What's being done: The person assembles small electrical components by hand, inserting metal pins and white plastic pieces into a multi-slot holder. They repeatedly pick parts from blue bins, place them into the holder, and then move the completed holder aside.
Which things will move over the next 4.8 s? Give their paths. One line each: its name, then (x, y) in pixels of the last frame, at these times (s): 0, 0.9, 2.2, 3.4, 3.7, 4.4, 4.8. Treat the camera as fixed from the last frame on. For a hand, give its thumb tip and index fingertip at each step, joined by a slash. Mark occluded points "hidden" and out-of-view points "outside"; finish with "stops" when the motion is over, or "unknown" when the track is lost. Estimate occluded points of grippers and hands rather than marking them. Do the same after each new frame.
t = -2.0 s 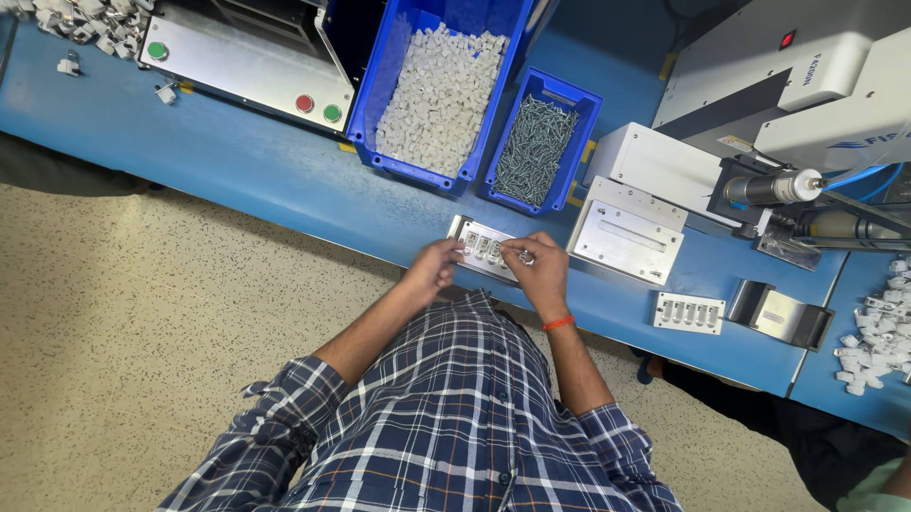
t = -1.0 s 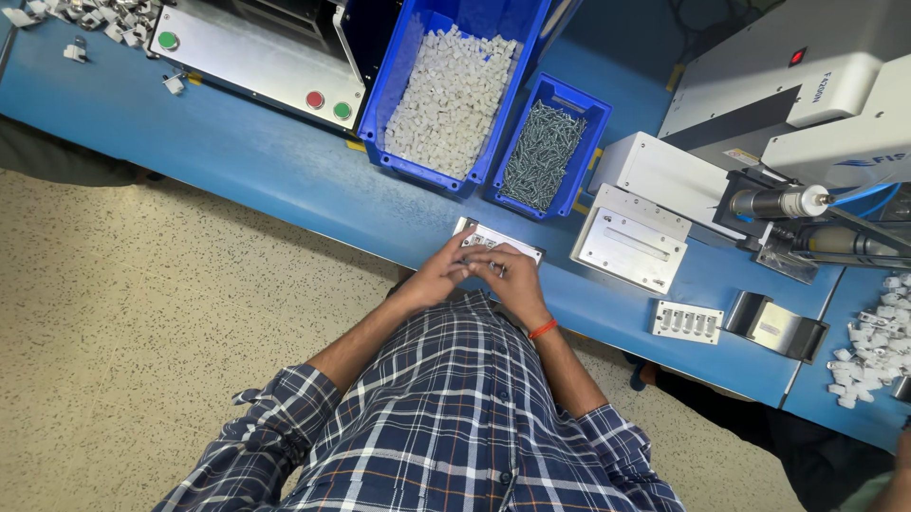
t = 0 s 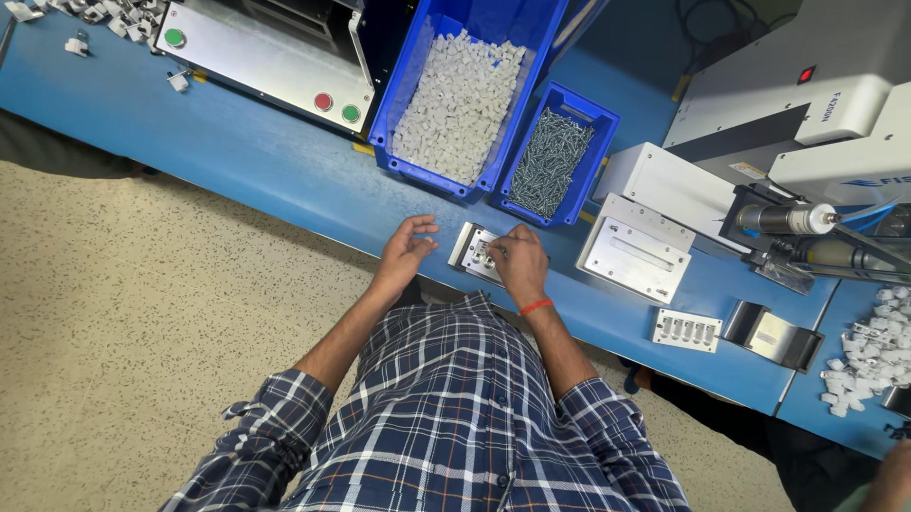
handful of small white plastic pieces: hidden hidden (444, 129) (497, 278) (494, 280) (450, 277) (452, 276)
left hand: (430, 240)/(433, 220) (436, 218)/(445, 195) (451, 111)/(463, 109) (510, 262)/(513, 283) (502, 263)/(512, 273) (463, 261)/(476, 261) (463, 262)/(467, 261)
right hand: (490, 251)/(492, 247) (485, 251)/(492, 246) (536, 283)/(542, 284) (508, 287)/(509, 279) (520, 278)/(523, 268) (528, 269)/(526, 262) (527, 270)/(526, 262)

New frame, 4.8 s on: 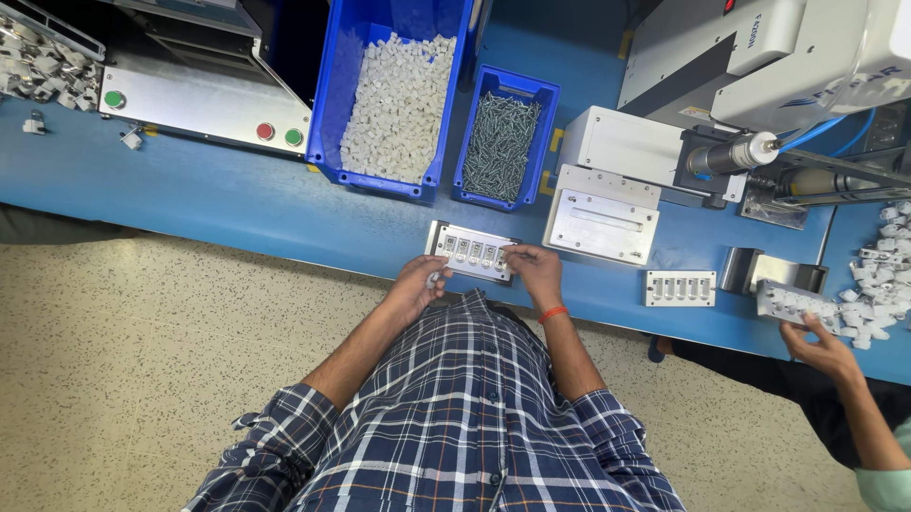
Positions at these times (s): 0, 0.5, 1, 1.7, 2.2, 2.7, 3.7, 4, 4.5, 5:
handful of small white plastic pieces: (434, 279) (446, 279) (458, 280) (434, 276) (434, 274) (439, 273) (448, 271) (437, 270) stops
left hand: (442, 263)/(447, 260) (459, 261)/(468, 257) (471, 266)/(473, 262) (445, 263)/(456, 256) (437, 254)/(448, 255) (442, 252)/(454, 254) (454, 248)/(469, 248) (441, 250)/(452, 254) (433, 256)/(444, 254) (442, 249)/(450, 244)
right hand: (508, 257)/(506, 249) (508, 255)/(509, 249) (483, 273)/(479, 261) (498, 252)/(498, 246) (496, 252)/(497, 247) (494, 253)/(497, 246) (468, 262)/(471, 252) (489, 250)/(493, 245) (485, 249)/(487, 242) (485, 244)/(488, 236)

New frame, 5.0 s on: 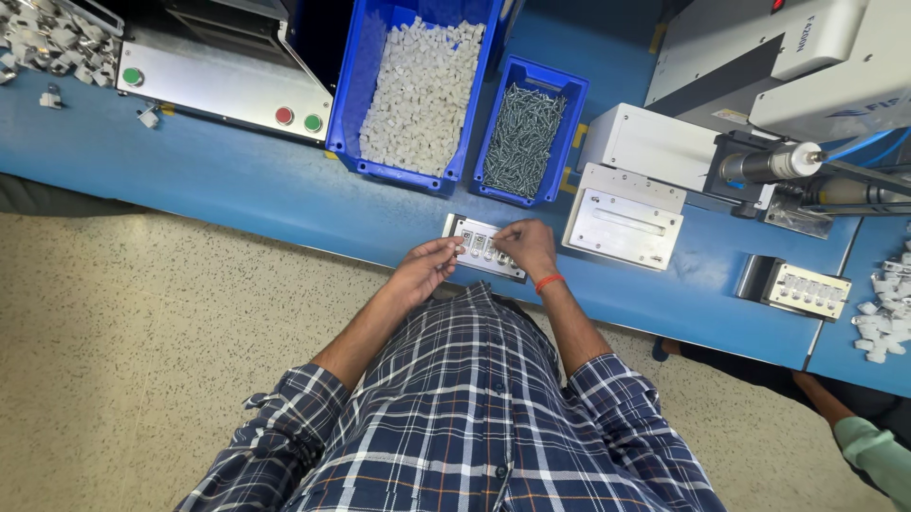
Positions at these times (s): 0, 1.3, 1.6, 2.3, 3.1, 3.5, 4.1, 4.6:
left hand: (452, 245)/(461, 241) (443, 249)/(454, 242) (433, 245)/(448, 242) (453, 241)/(470, 238) (414, 151)/(418, 137) (416, 173)/(398, 139) (420, 236)/(424, 218) (468, 249)/(475, 230)
right hand: (496, 243)/(500, 235) (484, 246)/(486, 239) (482, 244)/(484, 239) (461, 253)/(457, 232) (496, 233)/(495, 221) (477, 238)/(479, 232) (471, 238)/(477, 232) (485, 252)/(489, 235)

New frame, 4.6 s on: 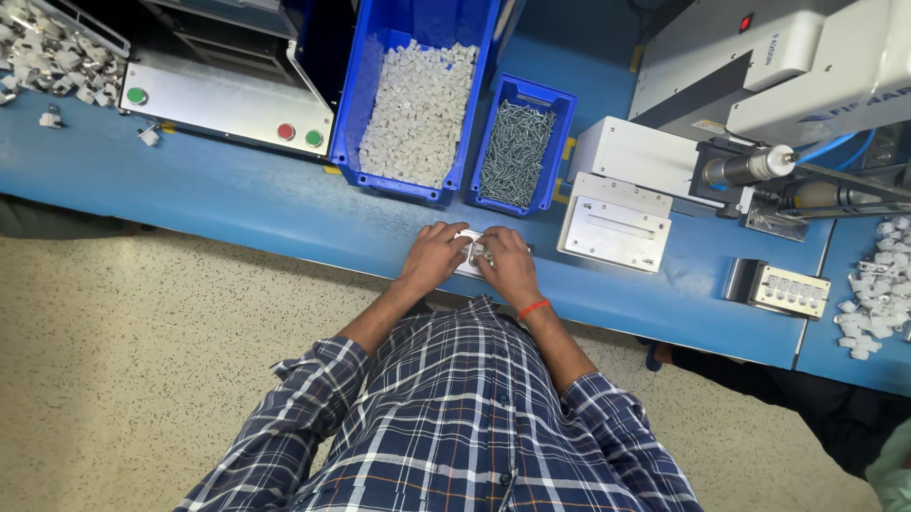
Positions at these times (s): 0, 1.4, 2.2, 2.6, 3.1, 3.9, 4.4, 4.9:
metal multi-slot holder plate: (490, 257) (490, 257) (490, 257) (490, 257) (463, 243) (459, 244) (668, 321) (766, 319)
bunch of white assembled electrical components: (478, 253) (450, 254) (404, 229) (371, 213) outside hidden hidden hidden
left hand: (462, 257)/(468, 239) (442, 240)/(460, 242) (403, 206)/(424, 197) (350, 198)/(367, 193) outside (417, 250)/(406, 204) (458, 260)/(459, 188) (425, 261)/(417, 187)
right hand: (478, 260)/(482, 243) (504, 271)/(510, 255) (385, 247)/(378, 218) (365, 243)/(357, 190) (449, 239)/(461, 205) (453, 263)/(461, 219) (654, 333)/(657, 304) (747, 316)/(753, 292)

